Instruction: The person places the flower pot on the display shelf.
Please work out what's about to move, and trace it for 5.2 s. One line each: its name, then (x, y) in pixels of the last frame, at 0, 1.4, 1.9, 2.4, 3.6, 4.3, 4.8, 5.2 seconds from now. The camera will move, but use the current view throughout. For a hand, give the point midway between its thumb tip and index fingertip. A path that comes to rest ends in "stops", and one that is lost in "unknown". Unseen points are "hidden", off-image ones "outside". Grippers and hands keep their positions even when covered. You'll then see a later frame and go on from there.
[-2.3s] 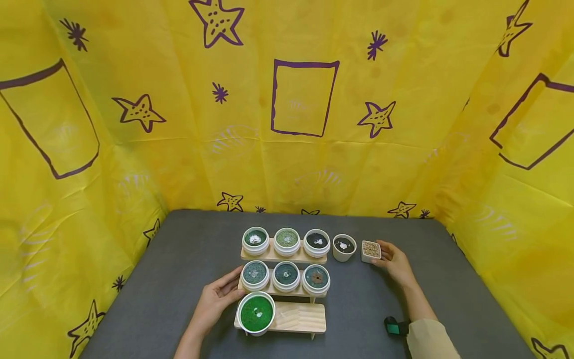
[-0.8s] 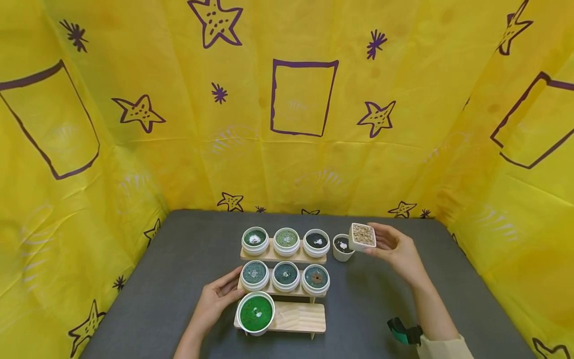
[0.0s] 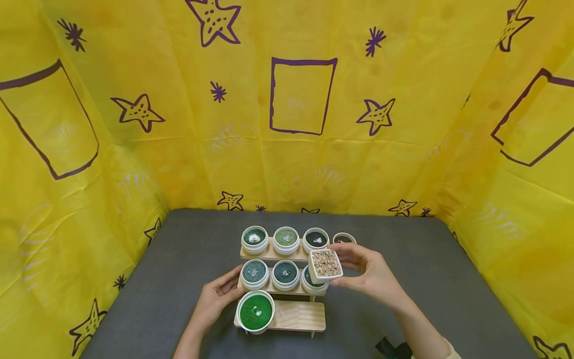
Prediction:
small square white pot with pebbles: (325, 265) (293, 313) (289, 314) stops
right hand: (328, 267) (294, 318) (290, 321) (288, 319) (300, 317) (345, 273) (347, 254) (349, 246)

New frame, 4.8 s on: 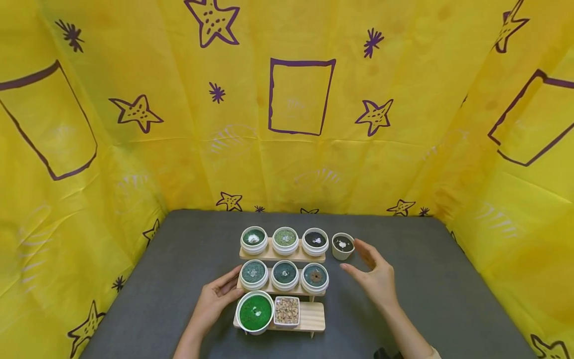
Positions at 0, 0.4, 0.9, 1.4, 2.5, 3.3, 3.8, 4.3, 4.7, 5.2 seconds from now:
round white pot with black filling: (342, 245) (342, 245) (342, 245) (343, 245) (345, 245) (347, 237) (348, 240) (337, 272) (334, 297) (332, 306)
right hand: (346, 254) (348, 246) (348, 246) (345, 247) (347, 245) (350, 239) (354, 245) (344, 276) (339, 300) (334, 310)

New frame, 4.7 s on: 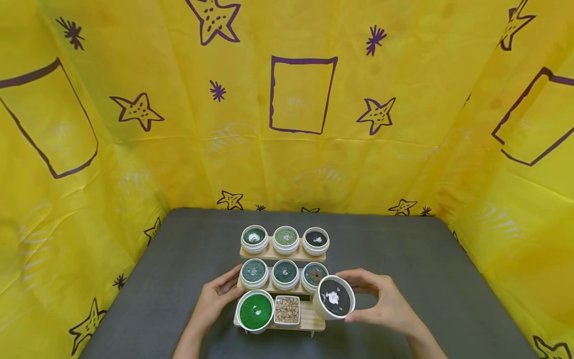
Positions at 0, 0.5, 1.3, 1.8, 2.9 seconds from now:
round white pot with black filling: (334, 298) (332, 307) (323, 314) (322, 314) hidden
right hand: (339, 300) (334, 310) (325, 318) (323, 318) unknown

